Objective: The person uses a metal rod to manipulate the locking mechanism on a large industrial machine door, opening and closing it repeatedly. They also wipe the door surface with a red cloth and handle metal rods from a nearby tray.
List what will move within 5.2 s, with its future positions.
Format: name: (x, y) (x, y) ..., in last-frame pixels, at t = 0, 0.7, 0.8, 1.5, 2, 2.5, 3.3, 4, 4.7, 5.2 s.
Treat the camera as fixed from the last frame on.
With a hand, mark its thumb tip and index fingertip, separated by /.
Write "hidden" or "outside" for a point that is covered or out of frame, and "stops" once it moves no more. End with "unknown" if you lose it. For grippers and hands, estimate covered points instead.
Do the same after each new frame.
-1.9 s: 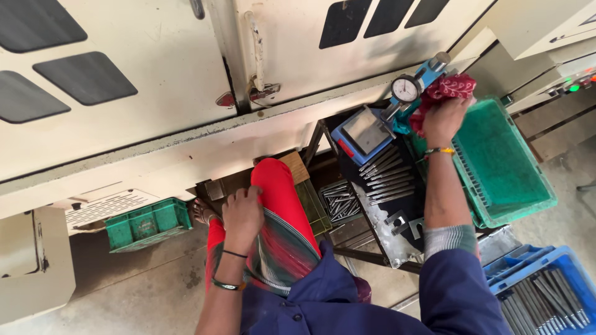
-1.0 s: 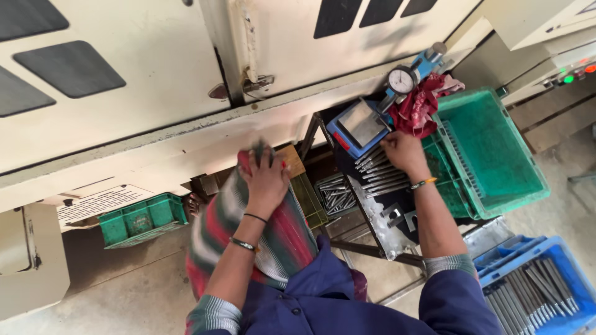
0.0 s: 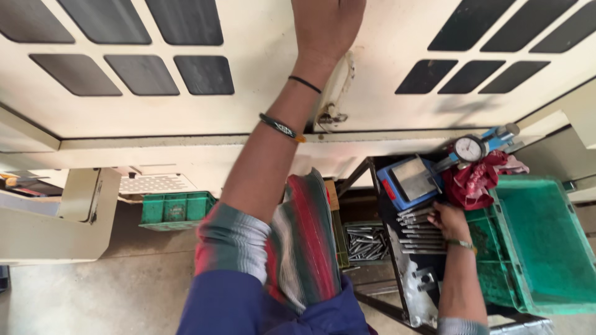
steel rod: (419, 213) (404, 171) (390, 135) (337, 95) (335, 95) stops
left hand: outside/(348, 1) outside/(347, 3) outside/(347, 2) outside outside outside outside/(339, 4) (349, 2)/outside (349, 3)/(338, 10) (348, 3)/(338, 7)
right hand: (432, 199)/(431, 201) (455, 140)/(420, 135) (416, 109)/(383, 90) (348, 54)/(338, 67) (346, 56)/(339, 71) stops

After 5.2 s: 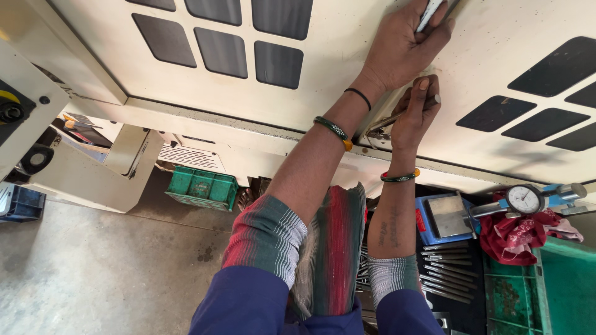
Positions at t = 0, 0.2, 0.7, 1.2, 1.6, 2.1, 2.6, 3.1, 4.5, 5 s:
left hand: (451, 24)/(438, 25) (450, 24)/(442, 22) (451, 23)/(436, 27) (452, 23)/(437, 28) (451, 23)/(435, 31) (450, 24)/(429, 34) (450, 24)/(431, 33) (450, 25)/(428, 34) (449, 25)/(433, 31) (449, 27)/(443, 23)

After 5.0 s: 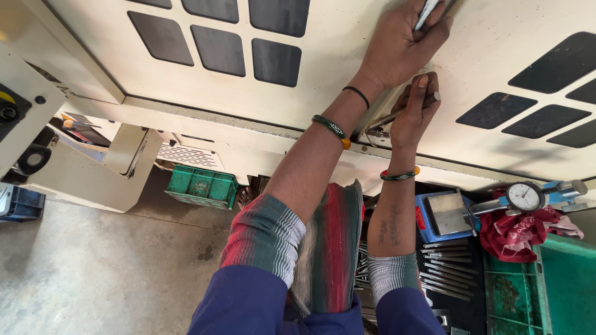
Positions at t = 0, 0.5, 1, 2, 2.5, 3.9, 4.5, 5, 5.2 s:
left hand: (448, 23)/(442, 19) (449, 22)/(434, 28) (447, 23)/(436, 23) (444, 25)/(428, 33) stops

